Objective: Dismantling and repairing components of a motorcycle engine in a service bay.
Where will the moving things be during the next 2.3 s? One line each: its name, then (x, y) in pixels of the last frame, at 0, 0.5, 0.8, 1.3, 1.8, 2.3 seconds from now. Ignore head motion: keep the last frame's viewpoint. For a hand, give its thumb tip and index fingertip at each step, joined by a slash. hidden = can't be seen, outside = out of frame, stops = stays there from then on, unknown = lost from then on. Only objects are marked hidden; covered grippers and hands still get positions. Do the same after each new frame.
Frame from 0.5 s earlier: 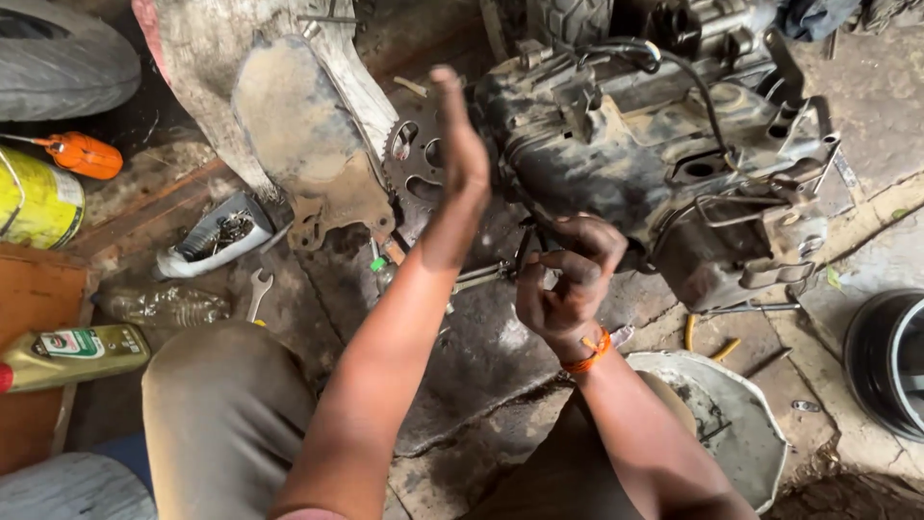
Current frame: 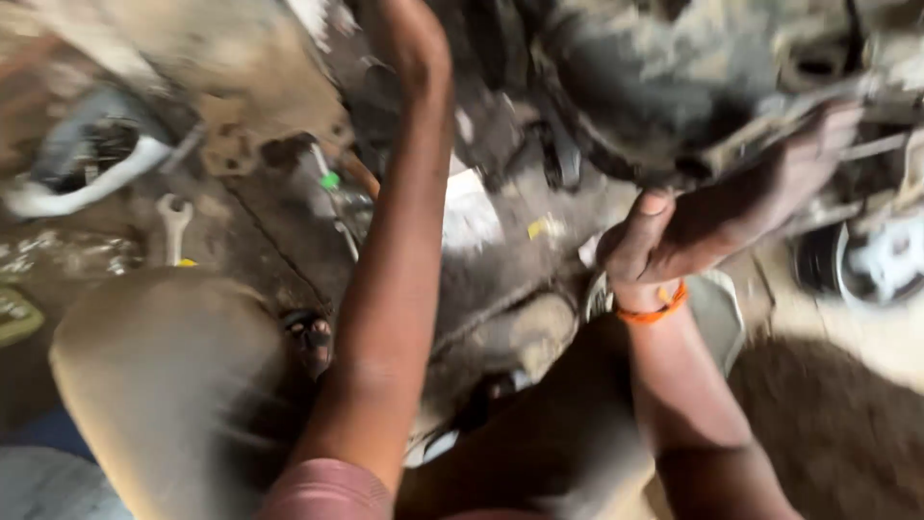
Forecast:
left hand: outside outside (479, 187)/(418, 133) (368, 356)/(351, 342) (321, 393)/(319, 358) (365, 378)/(351, 335)
right hand: (667, 189)/(771, 167) (608, 203)/(704, 122) (472, 363)/(488, 317) (480, 446)/(488, 422) (524, 421)/(525, 403) (662, 320)/(673, 333)

